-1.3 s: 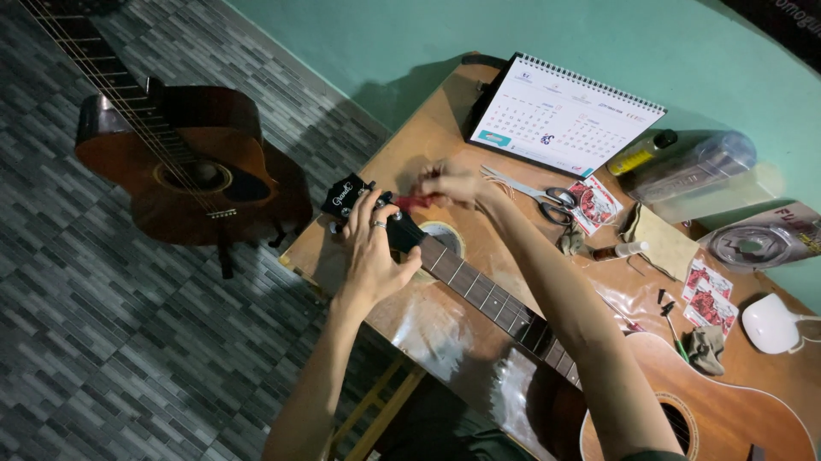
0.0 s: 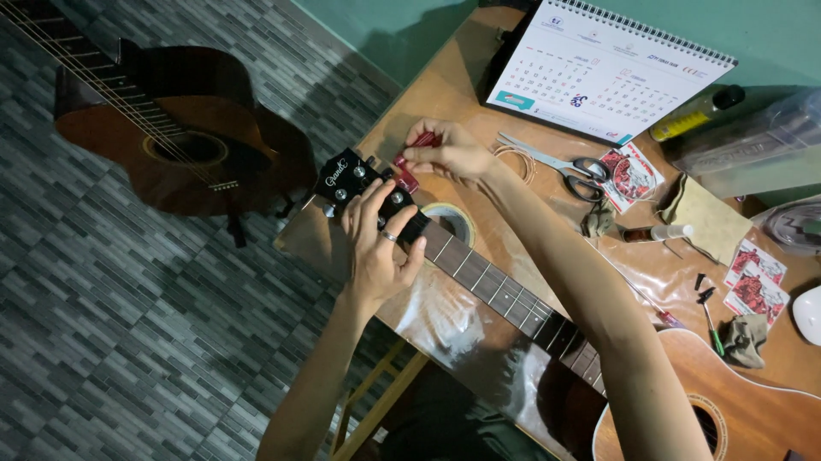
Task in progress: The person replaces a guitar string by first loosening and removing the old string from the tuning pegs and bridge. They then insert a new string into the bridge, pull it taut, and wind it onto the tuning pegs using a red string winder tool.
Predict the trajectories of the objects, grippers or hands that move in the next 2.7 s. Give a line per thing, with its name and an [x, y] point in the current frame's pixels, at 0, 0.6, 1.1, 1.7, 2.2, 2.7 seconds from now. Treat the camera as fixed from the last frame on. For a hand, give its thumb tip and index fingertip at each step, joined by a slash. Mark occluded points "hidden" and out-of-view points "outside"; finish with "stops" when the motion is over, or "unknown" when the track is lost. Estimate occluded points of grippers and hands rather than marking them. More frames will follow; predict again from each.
red string winder: [410, 164] [418, 174] [407, 161] [421, 157] [483, 196] [548, 269]
left hand: [424, 237]/[415, 207] [423, 238]/[393, 196] [424, 239]/[413, 205] [425, 238]/[429, 215] [531, 333]/[525, 286] [531, 332]/[544, 297]
right hand: [400, 158]/[404, 146] [422, 160]/[418, 149] [399, 159]/[404, 147] [419, 148]/[426, 140] [490, 190]/[494, 183] [561, 283]/[570, 272]

